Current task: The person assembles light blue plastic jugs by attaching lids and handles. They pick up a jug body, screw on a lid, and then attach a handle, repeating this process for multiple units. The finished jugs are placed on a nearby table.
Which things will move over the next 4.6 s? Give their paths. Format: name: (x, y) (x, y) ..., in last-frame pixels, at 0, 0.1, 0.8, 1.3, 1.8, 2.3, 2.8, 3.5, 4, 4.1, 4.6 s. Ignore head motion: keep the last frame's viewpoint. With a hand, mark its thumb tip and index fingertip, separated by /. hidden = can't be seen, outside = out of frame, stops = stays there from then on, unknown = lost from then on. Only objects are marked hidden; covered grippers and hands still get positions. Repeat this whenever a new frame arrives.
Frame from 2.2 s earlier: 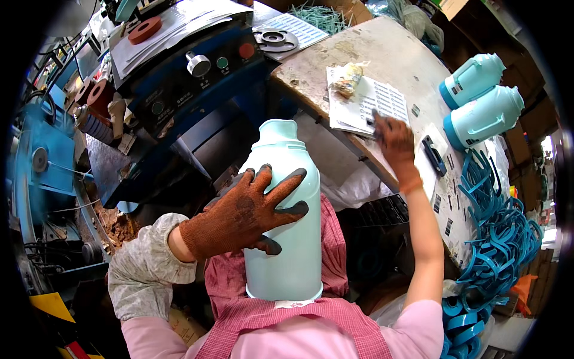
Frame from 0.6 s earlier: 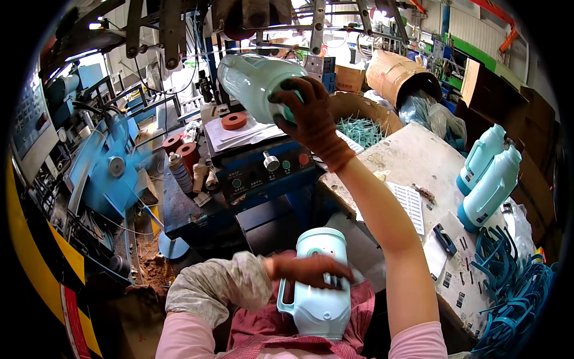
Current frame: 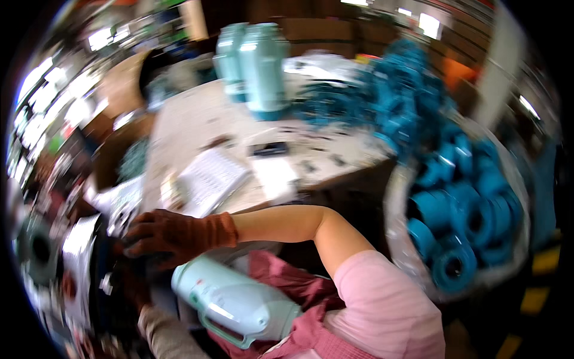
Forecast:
light blue jug with papaya print: (235, 301) (235, 301) (263, 313) (222, 346) (202, 338) (196, 338) (211, 332) (212, 343) outside outside outside
teal round screw lid: hidden hidden (440, 121) (186, 280) (164, 300) (162, 298) (168, 301) (175, 300) (175, 322) stops
left hand: (132, 275)/(122, 263) (130, 278)/(120, 266) (172, 298)/(176, 286) (168, 314)/(145, 287) (196, 355)/(137, 298) (183, 351)/(138, 293) (198, 352)/(143, 304) (202, 326)/(152, 299) (202, 342)/(157, 326) (202, 343)/(157, 328) (202, 354)/(155, 334)
right hand: (159, 245)/(140, 231) (216, 216)/(202, 201) (426, 128)/(425, 114) (210, 244)/(198, 238) (182, 281)/(163, 264) (169, 269)/(159, 258) (186, 272)/(166, 261) (207, 306)/(163, 271) (165, 293)/(159, 297) (161, 289)/(159, 299) (161, 275)/(163, 297)

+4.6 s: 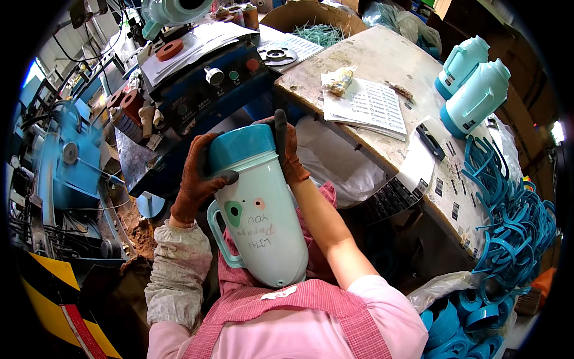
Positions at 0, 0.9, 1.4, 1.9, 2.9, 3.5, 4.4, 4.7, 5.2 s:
light blue jug with papaya print: (260, 215) (285, 228) (309, 198) (309, 235) (281, 245) (288, 250) (471, 76) (485, 99) hidden
teal round screw lid: (242, 146) (247, 142) (287, 122) hidden hidden hidden (429, 113) (450, 123) hidden
teal U-shaped handle: hidden hidden (481, 162) (493, 167) (302, 150) (298, 157) (440, 45) hidden hidden
left hand: (230, 187)/(216, 134) (247, 148)/(237, 119) (244, 195)/(250, 186) (287, 188)/(298, 176) (244, 214)/(255, 203) (246, 214)/(259, 206) (256, 189)/(264, 175) (207, 211)/(206, 203) (216, 336)/(201, 337)
right hand: (279, 109)/(256, 124) (248, 120)/(249, 123) (467, 168)/(464, 171) (494, 159)/(496, 162) (325, 222)/(329, 203) (329, 218)/(332, 197) (468, 97)/(467, 91) (470, 103)/(478, 106) (380, 110)/(383, 101)

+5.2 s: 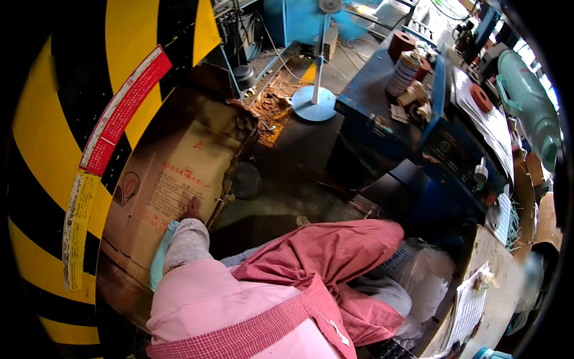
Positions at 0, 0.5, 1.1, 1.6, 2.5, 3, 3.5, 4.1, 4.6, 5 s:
plain light blue jug: (162, 256) (163, 246) (419, 257) (373, 215) hidden (387, 290) (367, 269) (363, 269) (360, 261) (360, 258)
small black label sticker: hidden hidden hidden hidden hidden outside outside outside (337, 317) (339, 314)
left hand: (200, 218)/(194, 203) (189, 242)/(187, 236) (371, 265)/(387, 267) (369, 96)/(376, 86) unknown
right hand: (463, 328)/(470, 325) (437, 276)/(443, 260) (402, 298)/(407, 285) (370, 276)/(378, 264) outside outside outside outside (340, 318)/(357, 312) (334, 315)/(360, 311)

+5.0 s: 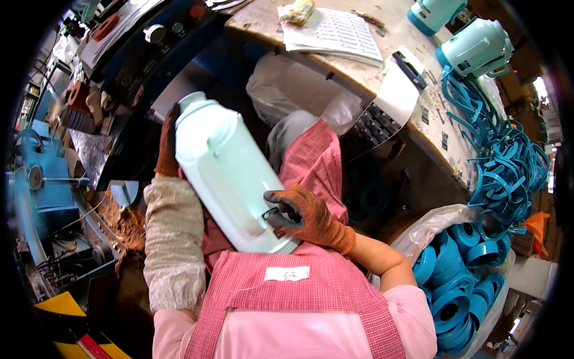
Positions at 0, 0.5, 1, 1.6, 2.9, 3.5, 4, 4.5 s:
plain light blue jug: (231, 175) (206, 123) (256, 130) (268, 137) (265, 152) (272, 158) (247, 96) (258, 148)
white gasket ring: hidden hidden hidden (308, 79) (325, 130) hidden hidden hidden
small tape-wrapped blade tool: (372, 21) (372, 21) (372, 21) (372, 21) (372, 21) (372, 21) (365, 17) (340, 31)
left hand: (170, 110)/(191, 105) (145, 149)/(135, 98) (251, 164)/(237, 125) (268, 169)/(263, 109) (324, 177)/(310, 84) (291, 193)/(328, 144) (227, 29)/(211, 31) (292, 56)/(292, 43)
right hand: (276, 222)/(273, 192) (305, 104)/(302, 99) (319, 96)/(322, 89) (330, 103)/(324, 84) (329, 152)/(323, 124) (328, 188)/(317, 179) (357, 17)/(357, 7) (339, 35)/(337, 21)

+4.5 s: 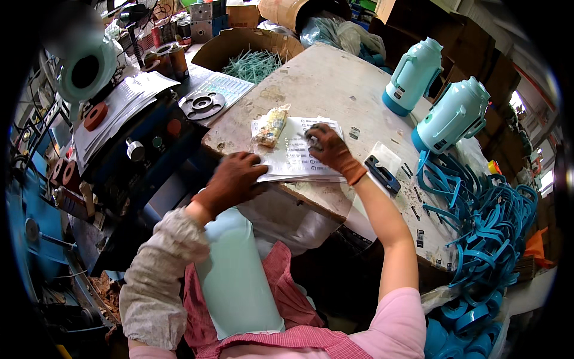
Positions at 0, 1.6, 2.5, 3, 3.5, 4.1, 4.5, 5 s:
light blue jug with watermelon print: (86, 68) (86, 68) (86, 68) (86, 68) (158, 195) (236, 277) (236, 277) (247, 286)
plain light blue jug: (235, 278) (221, 276) (224, 273) (225, 266) (183, 35) (71, 71) (84, 75) (84, 75)
teal round screw lid: hidden hidden hidden hidden hidden hidden (481, 337) (484, 310)
small tape-wrapped blade tool: (314, 142) (244, 278) (301, 191) (316, 158) (330, 128) stops
clear logo sticker: hidden (211, 276) (228, 265) hidden hidden hidden hidden hidden
left hand: (264, 186)/(264, 172) (212, 313)/(193, 256) (212, 307)/(227, 270) (130, 146)/(132, 119) (227, 307)/(228, 292) (203, 197)/(206, 178) (177, 147)/(174, 131) (176, 197)/(179, 182)
right hand: (313, 148)/(310, 131) (242, 296)/(224, 281) (298, 206)/(286, 185) (218, 190)/(193, 159) (269, 64)/(282, 11) (93, 96)/(74, 70) (256, 220)/(255, 182) (471, 306)/(490, 310)

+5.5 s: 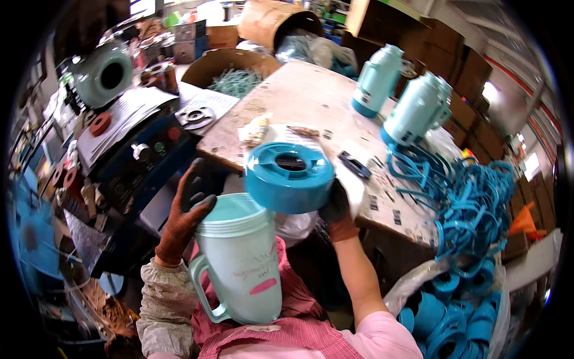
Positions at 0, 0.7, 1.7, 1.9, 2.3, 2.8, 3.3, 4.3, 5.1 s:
light blue jug with watermelon print: (240, 260) (232, 260) (316, 223) (332, 259) (308, 246) (272, 229) (240, 282) (215, 280) (210, 250)
teal round screw lid: (289, 176) (148, 178) (269, 176) (260, 177) (244, 179) (226, 181) (212, 193) (181, 226) (101, 180)
left hand: (212, 201)/(201, 164) (188, 264)/(172, 169) (214, 189)/(214, 168) (230, 191)/(229, 168) (228, 197)/(222, 169) (215, 210)/(201, 176) (219, 256)/(201, 190) (194, 226)/(182, 203) (171, 248)/(161, 176)
right hand: (322, 185)/(321, 166) (270, 193)/(242, 172) (239, 189)/(233, 166) (233, 199)/(230, 181) (218, 191)/(216, 178) (218, 191)/(213, 170) (252, 253)/(244, 175) (195, 188)/(194, 190) (215, 168)/(208, 167)

